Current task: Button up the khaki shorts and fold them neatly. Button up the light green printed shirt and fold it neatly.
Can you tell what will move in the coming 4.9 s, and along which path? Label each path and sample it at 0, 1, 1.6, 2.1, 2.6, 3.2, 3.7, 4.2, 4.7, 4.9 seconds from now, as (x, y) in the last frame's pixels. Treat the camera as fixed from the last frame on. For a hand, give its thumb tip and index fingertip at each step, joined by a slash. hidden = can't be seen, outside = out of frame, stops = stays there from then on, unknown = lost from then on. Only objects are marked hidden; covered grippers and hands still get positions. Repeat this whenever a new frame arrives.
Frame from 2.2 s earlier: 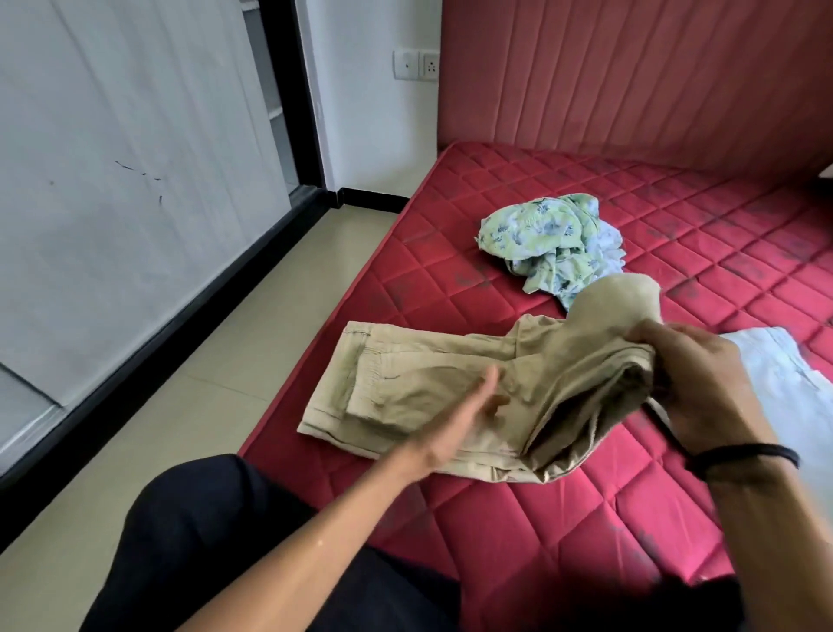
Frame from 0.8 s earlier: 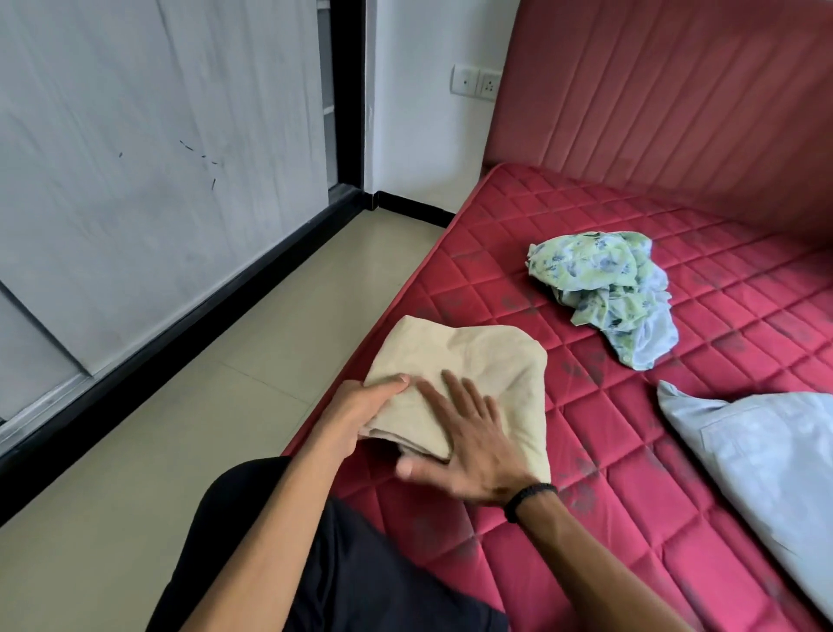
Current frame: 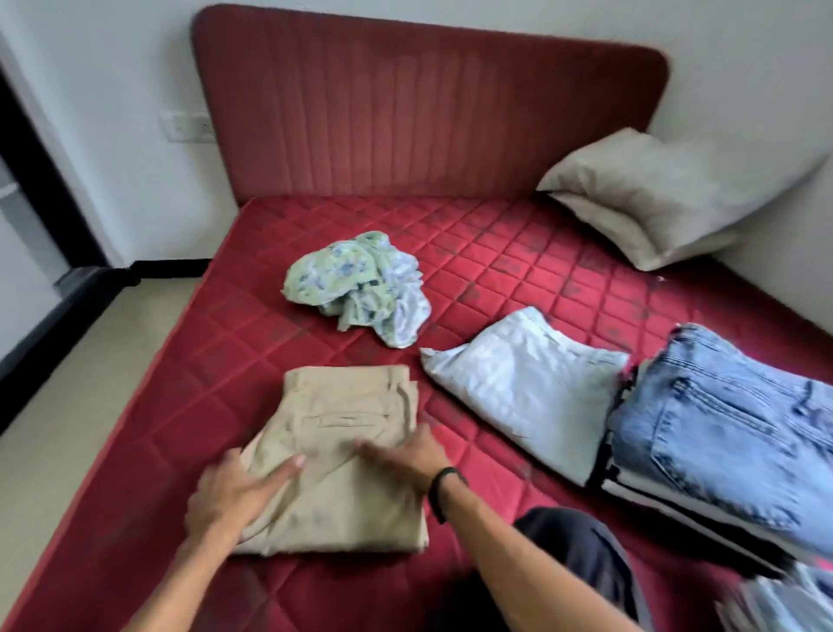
khaki shorts: (341, 463) (526, 377) (529, 367) stops
light green floral shirt: (361, 284) (361, 284) (361, 284) (361, 284) (324, 359) (253, 515) (269, 503) (275, 518) (271, 462) (310, 442)
left hand: (303, 456)/(241, 458) (493, 346)/(463, 350) (490, 396)/(474, 360) (325, 371)/(315, 357) (283, 322)/(251, 335) (134, 433)/(138, 415) (129, 382)/(137, 393) (157, 464)/(152, 438) (168, 376)/(148, 334) (223, 410)/(189, 368)
right hand: (357, 433)/(397, 438) (562, 381)/(575, 394) (531, 409)/(535, 383) (360, 345)/(363, 301) (320, 465)/(320, 463) (253, 429)/(281, 397) (314, 443)/(356, 451) (345, 446)/(364, 419) (197, 208)/(165, 210) (143, 261)/(173, 218)

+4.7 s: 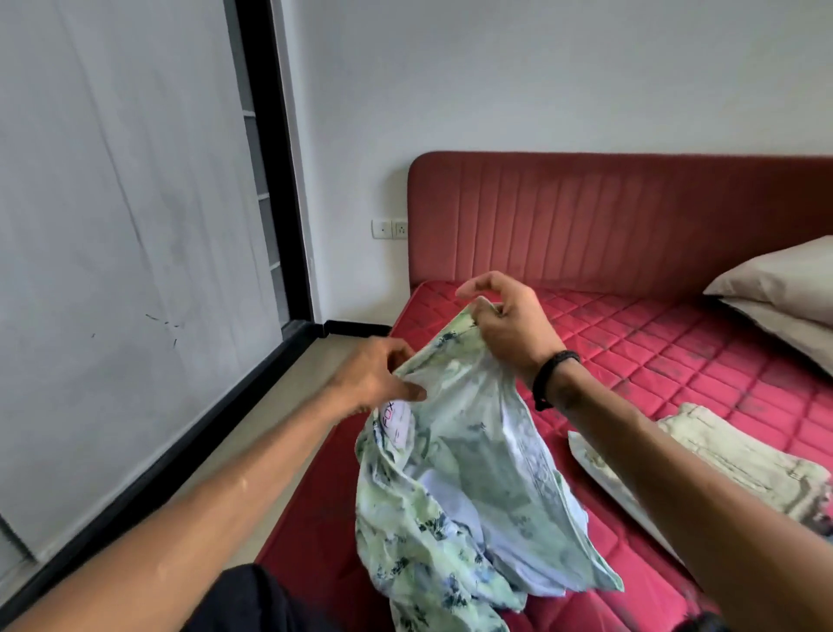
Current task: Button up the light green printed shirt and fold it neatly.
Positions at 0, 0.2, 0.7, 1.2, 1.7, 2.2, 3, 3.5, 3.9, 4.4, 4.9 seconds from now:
light green floral shirt: (462, 489) (496, 480) (509, 405) (508, 276) (495, 289) (454, 557) outside outside outside outside outside
left hand: (428, 401)/(418, 373) (448, 435)/(430, 401) (394, 287)/(392, 305) outside outside (367, 400)/(354, 417) (457, 598)/(446, 606) (442, 587)/(440, 593) (460, 584)/(458, 582) (445, 574)/(448, 564) (447, 570)/(443, 564)
right hand: (477, 304)/(461, 303) (465, 331)/(477, 310) (625, 242)/(645, 241) outside outside (550, 440)/(548, 435) (499, 620)/(513, 622) (479, 583)/(487, 603) (476, 572)/(479, 584) (461, 568)/(464, 588) (456, 568)/(452, 578)

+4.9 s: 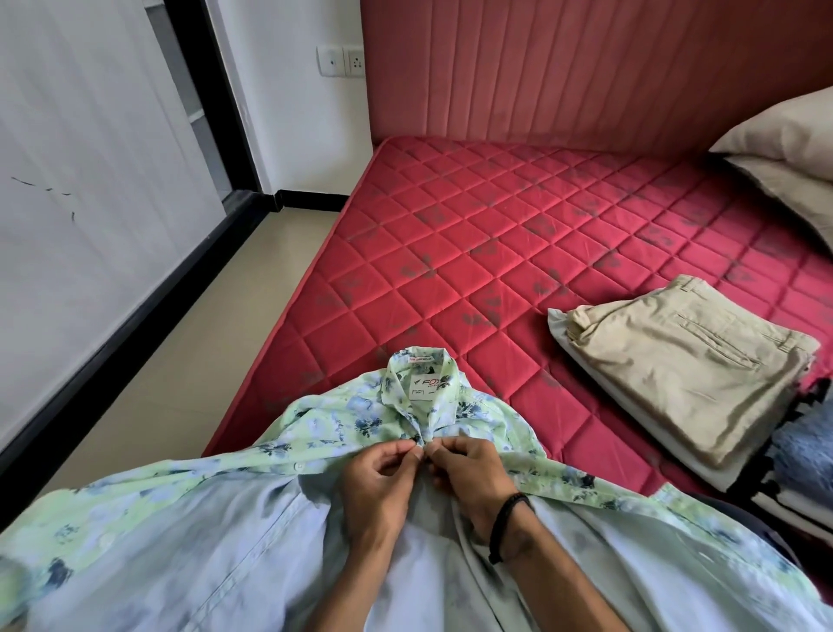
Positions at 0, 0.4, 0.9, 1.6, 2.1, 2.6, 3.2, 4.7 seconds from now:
light green floral shirt: (423, 528) (426, 537) (430, 542) (419, 534) (420, 531) (420, 537) (420, 541) (422, 548)

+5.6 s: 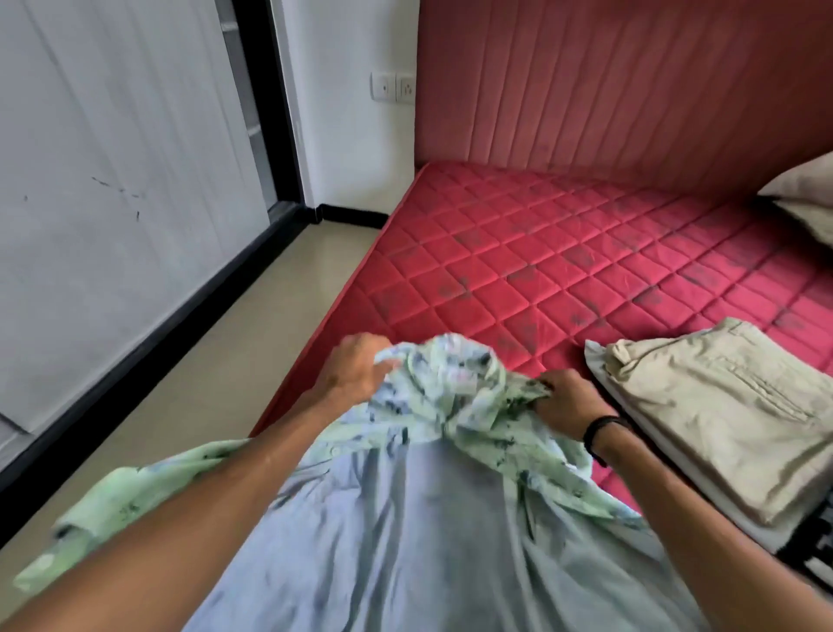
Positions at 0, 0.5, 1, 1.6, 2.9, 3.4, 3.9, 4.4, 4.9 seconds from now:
light green floral shirt: (442, 508) (510, 3) hidden hidden (452, 428) (453, 431) (458, 433) (456, 446) (460, 438)
left hand: (400, 357)/(382, 365) outside unknown
right hand: (535, 400)/(537, 403) outside unknown

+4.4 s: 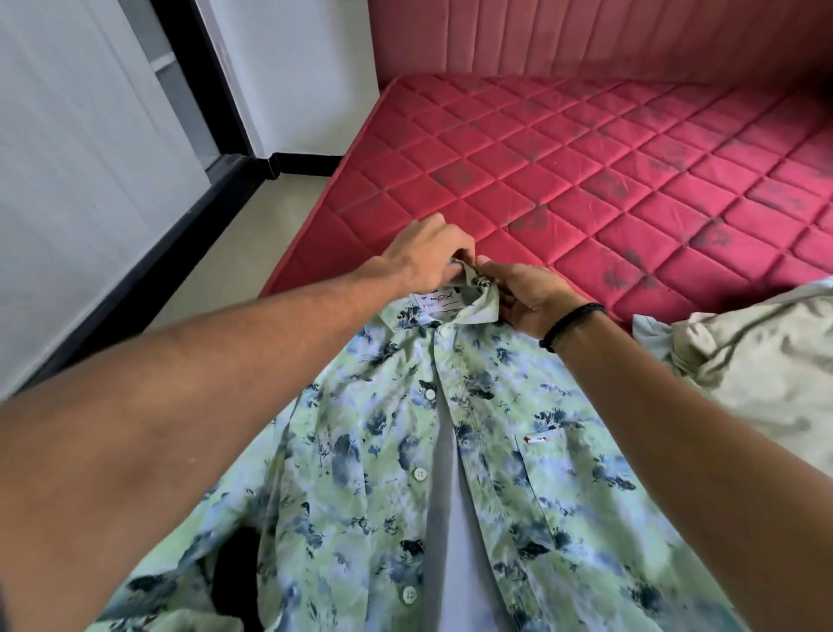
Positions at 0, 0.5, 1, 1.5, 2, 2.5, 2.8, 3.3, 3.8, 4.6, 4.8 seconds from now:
light green floral shirt: (449, 476) (448, 493) (440, 462) (447, 463) (448, 467) (449, 468) (446, 465) (444, 465) (445, 498) (445, 525) (452, 524)
left hand: (460, 270)/(475, 254) (418, 364)/(436, 380) (433, 393)/(431, 392) (425, 383)/(425, 390) (441, 390)/(439, 385) (439, 386)/(437, 383) (435, 378)/(434, 379) (439, 380)/(429, 373) (421, 384)/(421, 368) (429, 479)/(432, 470) (429, 486)/(430, 477)
right hand: (471, 267)/(471, 280) (438, 388)/(455, 373) (457, 400)/(467, 415) (465, 394)/(461, 403) (449, 391)/(445, 398) (450, 391)/(446, 398) (445, 391)/(442, 393) (447, 386)/(445, 396) (424, 406)/(439, 401) (459, 468)/(475, 487) (473, 452)/(473, 475)

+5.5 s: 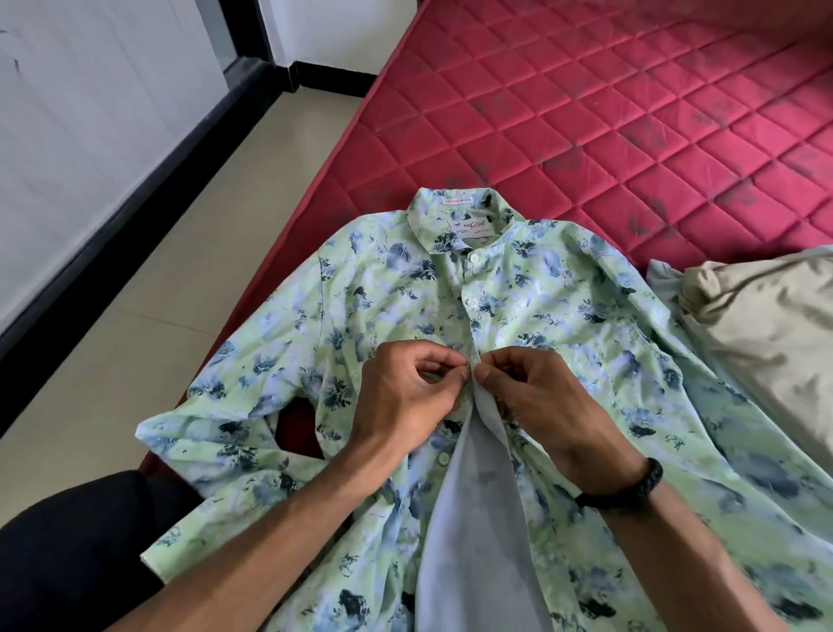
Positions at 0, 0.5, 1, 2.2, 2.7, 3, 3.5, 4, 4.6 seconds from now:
light green floral shirt: (475, 414) (475, 414) (471, 416) (468, 418) (467, 422) (469, 466) (488, 537) (485, 528) (482, 501)
left hand: (461, 370)/(464, 361) (463, 373)/(461, 364) (457, 376)/(462, 367) (461, 364)/(457, 340) (454, 359)/(441, 341) (458, 376)/(445, 355) (399, 598)/(386, 540) (432, 488)/(460, 446) (437, 471)/(447, 464)
right hand: (478, 365)/(474, 390) (477, 368)/(469, 383) (471, 382)/(471, 376) (467, 366)/(478, 372) (471, 368)/(468, 371) (477, 402)/(484, 387) (560, 604)/(569, 542) (505, 497)/(525, 472) (507, 494)/(505, 496)

